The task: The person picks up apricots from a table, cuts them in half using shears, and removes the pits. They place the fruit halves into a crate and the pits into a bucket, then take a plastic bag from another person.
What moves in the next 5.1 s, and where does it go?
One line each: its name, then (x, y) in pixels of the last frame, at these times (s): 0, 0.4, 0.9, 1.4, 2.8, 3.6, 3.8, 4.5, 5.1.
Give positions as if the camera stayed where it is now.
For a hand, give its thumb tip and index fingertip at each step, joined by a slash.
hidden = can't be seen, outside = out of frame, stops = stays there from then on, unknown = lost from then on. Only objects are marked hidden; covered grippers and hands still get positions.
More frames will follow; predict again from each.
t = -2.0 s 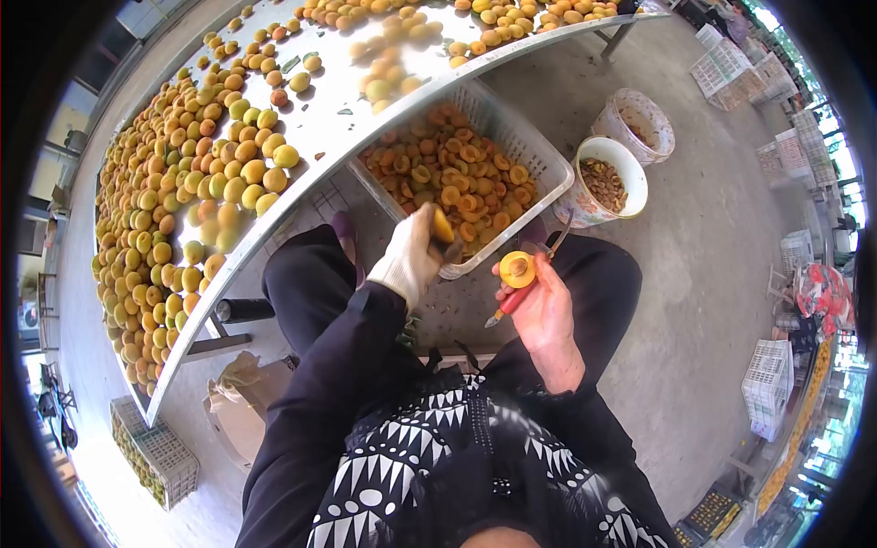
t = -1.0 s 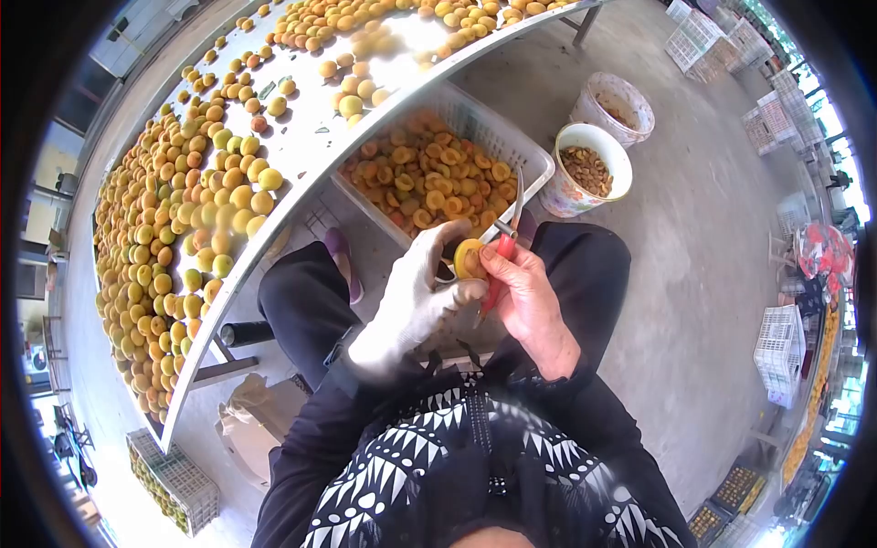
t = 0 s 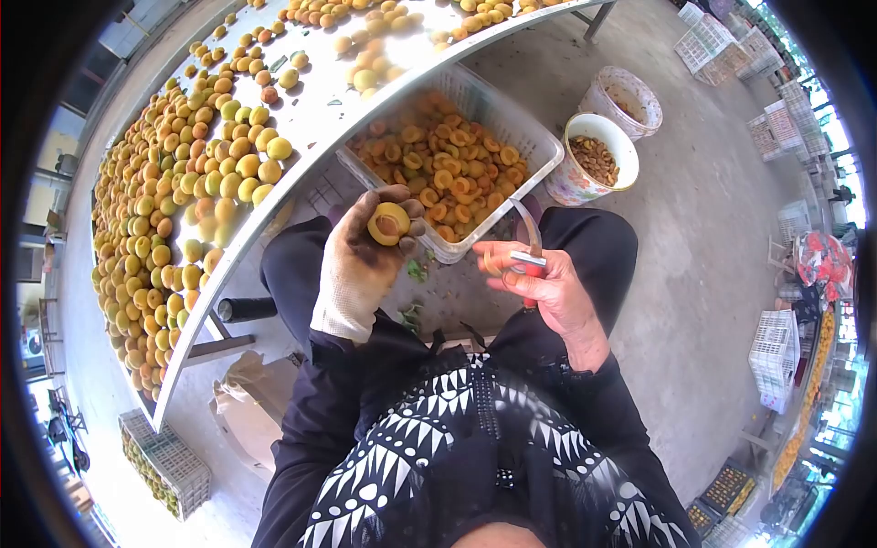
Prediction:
red-handled curved knife: (530, 262) (507, 269) (560, 226) (555, 238) (431, 197) (399, 292) (467, 297) (657, 165) (548, 237)
apricot half with pit: (388, 223) (373, 232) (412, 250) (442, 249) (383, 267) (403, 244) (441, 251) hidden hidden
left hand: (364, 195)/(402, 196) (347, 203)/(385, 204) (378, 209)/(426, 221) (404, 201)/(451, 213) (369, 233)/(384, 245) (383, 209)/(419, 229) (433, 214)/(457, 232) (462, 131)/(471, 139) (487, 243)/(479, 223)
right hand: (507, 282)/(491, 253) (483, 286)/(471, 250) (512, 212)/(484, 215) (494, 208)/(466, 203) (407, 181)/(394, 199) (412, 286)/(407, 267) (454, 286)/(457, 269) (662, 137)/(632, 129) (539, 222)/(485, 197)

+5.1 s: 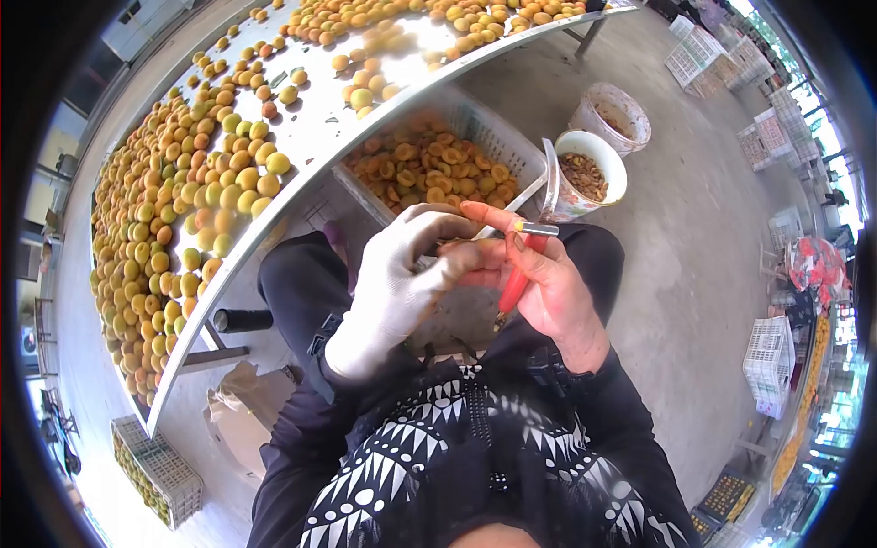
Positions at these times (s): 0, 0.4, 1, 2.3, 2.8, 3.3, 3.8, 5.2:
red-handled curved knife: (529, 247) (501, 265) (550, 199) (425, 226) (439, 213) (449, 221) (460, 231) (464, 273)
left hand: (471, 253)/(465, 235) (395, 275)/(392, 270) (451, 337)/(456, 317) (158, 259)/(151, 252) (145, 179)/(135, 175) unknown
right hand: (520, 232)/(471, 211) (492, 242)/(448, 228) (588, 151)/(521, 131) (405, 241)/(403, 246) (415, 227)/(416, 233) unknown

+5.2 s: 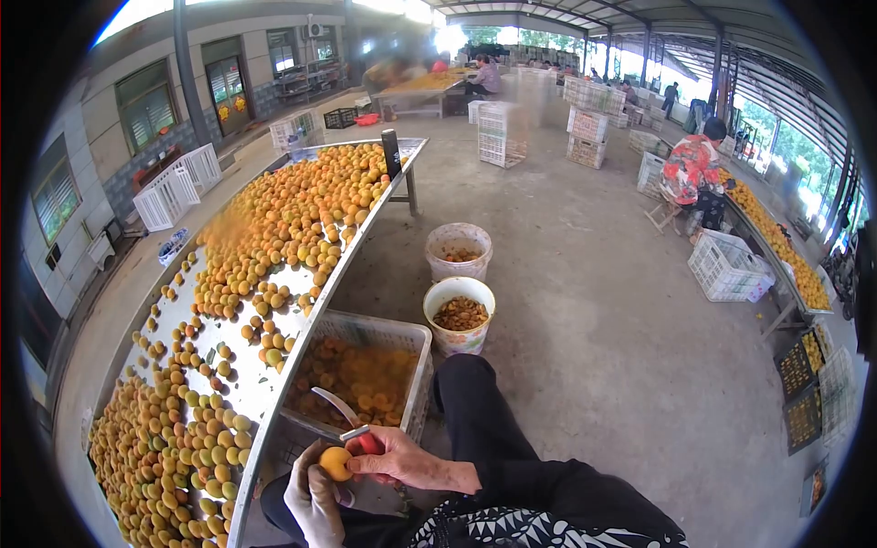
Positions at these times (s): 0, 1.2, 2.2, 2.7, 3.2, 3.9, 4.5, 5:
red-handled curved knife: (360, 434) (317, 484) (313, 478) (307, 477) (300, 493) (344, 484) (352, 467) (348, 465)
orange apricot: (336, 463) (290, 498) (300, 488) (292, 489) (292, 490) (277, 477) (287, 460) (293, 456)
left hand: (323, 468)/(319, 449) (301, 502)/(285, 485) (312, 491)/(286, 480) (305, 491)/(280, 481) (303, 497)/(284, 479) (288, 495)/(269, 458) (291, 472)/(277, 446) (275, 459)/(291, 444)
right hand: (351, 460)/(347, 454) (319, 495)/(316, 488) (315, 480)/(311, 473) (310, 481)/(303, 472) (300, 485)/(324, 505) (343, 494)/(342, 482) (350, 478)/(351, 468) (351, 477)/(356, 467)

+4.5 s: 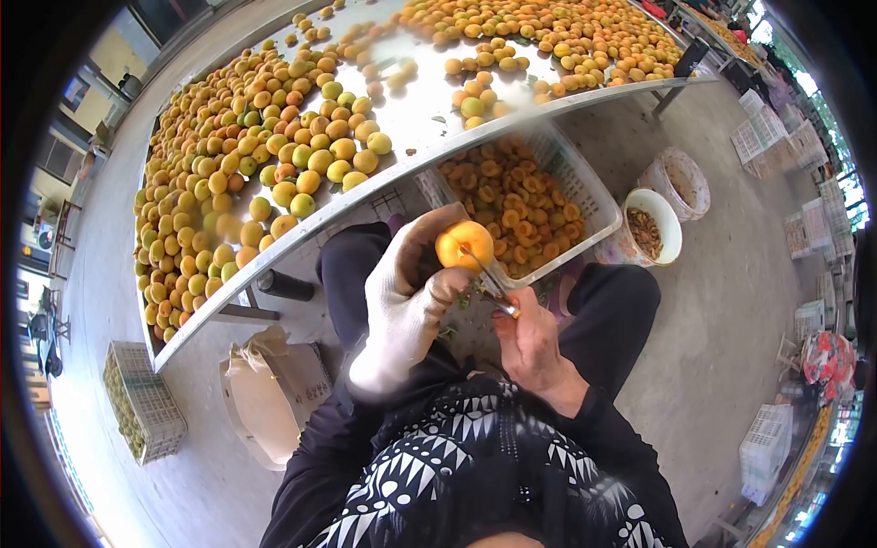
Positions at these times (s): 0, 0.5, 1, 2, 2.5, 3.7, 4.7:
red-handled curved knife: (506, 304) (492, 292) (517, 276) (516, 277) (523, 270) (540, 240) (549, 236)
orange apricot: (465, 248) (458, 241) (483, 227) (493, 229) (502, 228) (519, 260) (524, 255)
left hand: (471, 279)/(453, 213) (438, 229)/(460, 220) (455, 198)/(481, 211) (468, 192)/(495, 227) (468, 193)/(499, 215) (506, 225)/(520, 246) (515, 224)/(518, 243)
right hand: (491, 313)/(505, 304) (482, 307)/(500, 302) (507, 288)/(528, 287) (504, 288)/(525, 286) (520, 278)/(534, 276) (527, 236)/(540, 257) (530, 226)/(544, 249)

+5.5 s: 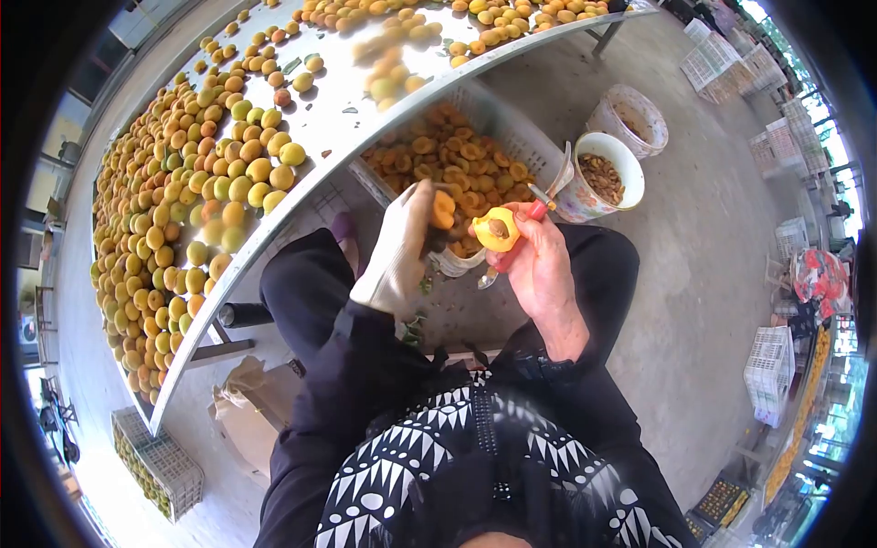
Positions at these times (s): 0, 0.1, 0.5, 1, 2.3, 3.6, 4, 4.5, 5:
red-handled curved knife: (536, 208) (542, 212) (549, 213) (543, 224) (555, 214) (623, 231) (545, 212) (591, 217) (591, 222)
orange apricot: (496, 229) (502, 229) (503, 218) (492, 240) (430, 235) (453, 251) (436, 273) (488, 267) (502, 289)
hollow apricot half: (441, 210) (465, 187) hidden hidden hidden hidden hidden hidden hidden
left hand: (421, 187)/(448, 197) (458, 163)/(465, 162) (527, 257)/(495, 190) (510, 274)/(486, 201) (394, 215)/(448, 215) (412, 202)/(468, 224) (447, 245)/(452, 209) (489, 240)/(507, 250) (500, 248)/(513, 272)
right hand: (531, 212)/(503, 206) (532, 219)/(513, 211) (532, 215)/(518, 210) (520, 236)/(508, 229) (546, 202)/(542, 228) (612, 207)/(574, 254) (518, 198)/(522, 203) (586, 206)/(563, 252) (588, 205)/(567, 259)

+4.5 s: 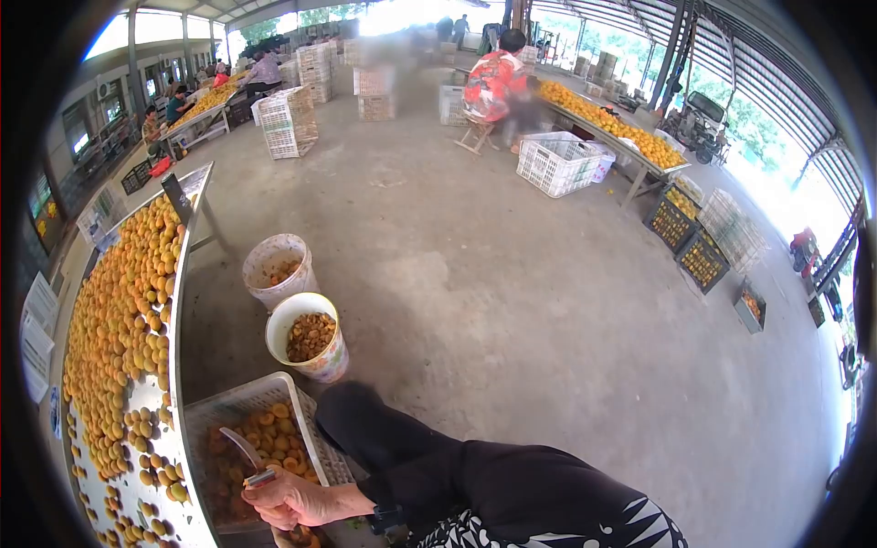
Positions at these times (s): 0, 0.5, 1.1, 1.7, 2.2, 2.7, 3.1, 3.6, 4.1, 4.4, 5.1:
red-handled curved knife: (260, 479) (275, 461) (273, 468) outside (313, 535) (314, 467) (282, 304) (269, 512) (296, 547) stops
orange apricot: (295, 537) (313, 534) (314, 543) outside outside (294, 482) hidden hidden hidden hidden hidden
left hand: (274, 532)/(290, 516) (284, 524)/(302, 524) (284, 530)/(302, 533) (260, 544)/(294, 544) outside/(302, 543) (274, 480)/(282, 474) (243, 465)/(249, 463) outside outside outside unknown
right hand: (246, 491)/(284, 503) (260, 463)/(300, 487) (262, 472)/(294, 494) outside/(292, 546) outside/(311, 542) (306, 487)/(312, 486) (272, 316)/(277, 315) (280, 528)/(282, 527) outside stops

